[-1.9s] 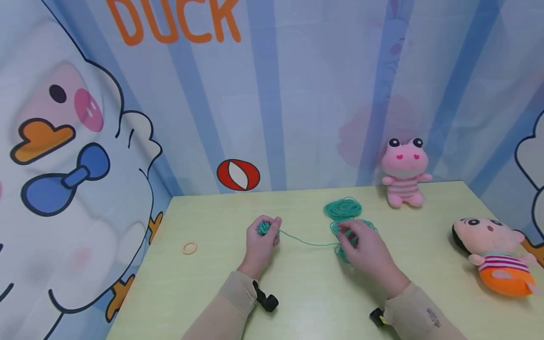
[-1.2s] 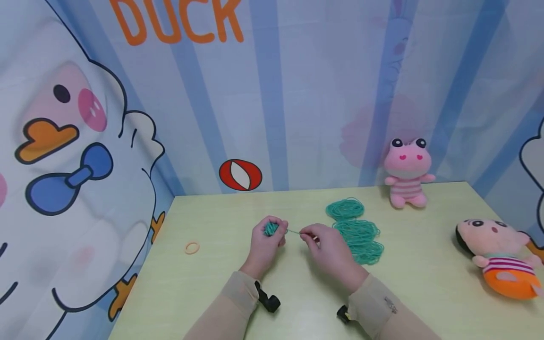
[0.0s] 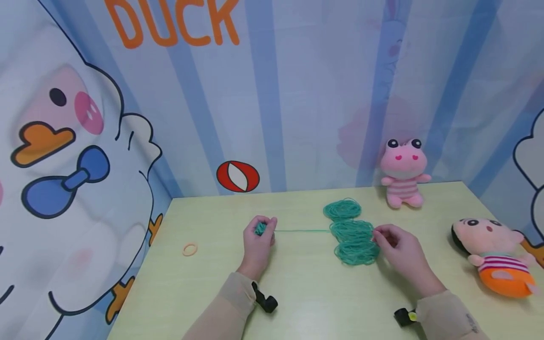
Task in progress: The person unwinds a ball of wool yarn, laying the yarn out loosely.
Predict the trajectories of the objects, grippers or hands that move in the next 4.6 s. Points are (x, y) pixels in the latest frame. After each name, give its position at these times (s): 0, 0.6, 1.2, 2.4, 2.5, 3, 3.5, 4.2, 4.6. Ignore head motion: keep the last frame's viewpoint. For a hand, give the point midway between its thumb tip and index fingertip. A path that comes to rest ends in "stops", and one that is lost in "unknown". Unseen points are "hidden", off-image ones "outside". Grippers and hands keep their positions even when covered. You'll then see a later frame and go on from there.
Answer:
small ball of green yarn: (260, 229) (261, 228) (270, 231) (266, 229) (265, 230) (264, 230) (269, 231) (272, 232) (275, 234)
left hand: (274, 217) (275, 219) (284, 222) (279, 219) (278, 219) (278, 221) (283, 222) (286, 223) (288, 222)
right hand: (364, 228) (364, 237) (306, 231) (348, 221) (355, 221) (365, 238) (324, 230) (297, 233) (327, 223)

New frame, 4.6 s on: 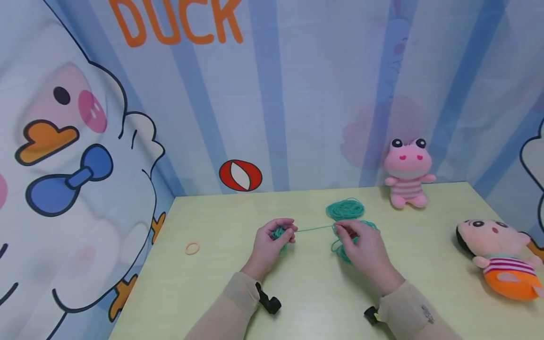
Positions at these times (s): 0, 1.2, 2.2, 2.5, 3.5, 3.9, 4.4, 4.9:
small ball of green yarn: (278, 233) (270, 228) (277, 232) (274, 231) (267, 229) (269, 229) stops
right hand: (330, 223) (368, 236) (302, 230) (322, 223) (371, 233) (352, 229) (293, 238) (321, 224)

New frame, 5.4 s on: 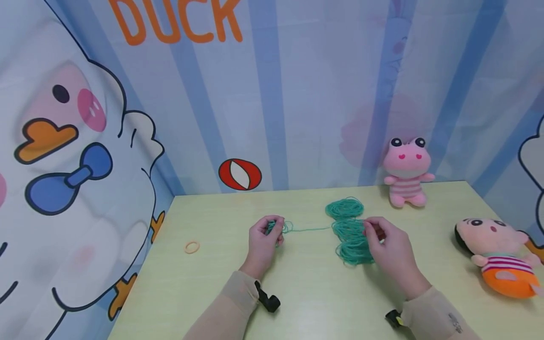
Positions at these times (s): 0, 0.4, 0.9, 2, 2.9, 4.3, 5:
small ball of green yarn: (271, 227) (271, 225) (274, 227) (280, 230) (275, 227) (284, 230) (282, 229)
right hand: (356, 220) (374, 227) (364, 228) (321, 217) (370, 221) (309, 224) (353, 216)

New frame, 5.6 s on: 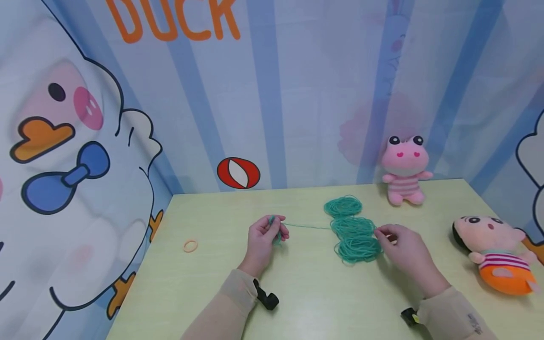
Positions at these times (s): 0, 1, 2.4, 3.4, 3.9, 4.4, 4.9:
small ball of green yarn: (275, 228) (283, 232) (277, 231) (286, 234) (285, 232) (282, 232) (282, 237)
right hand: (366, 227) (298, 225) (370, 218) (297, 228) (325, 221) (356, 211) (367, 233)

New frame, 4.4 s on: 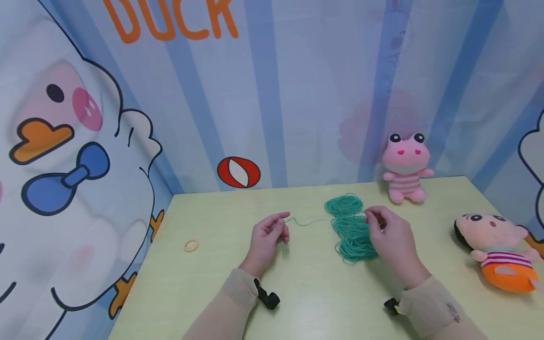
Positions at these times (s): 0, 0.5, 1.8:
right hand: (357, 210) (368, 232) (306, 221)

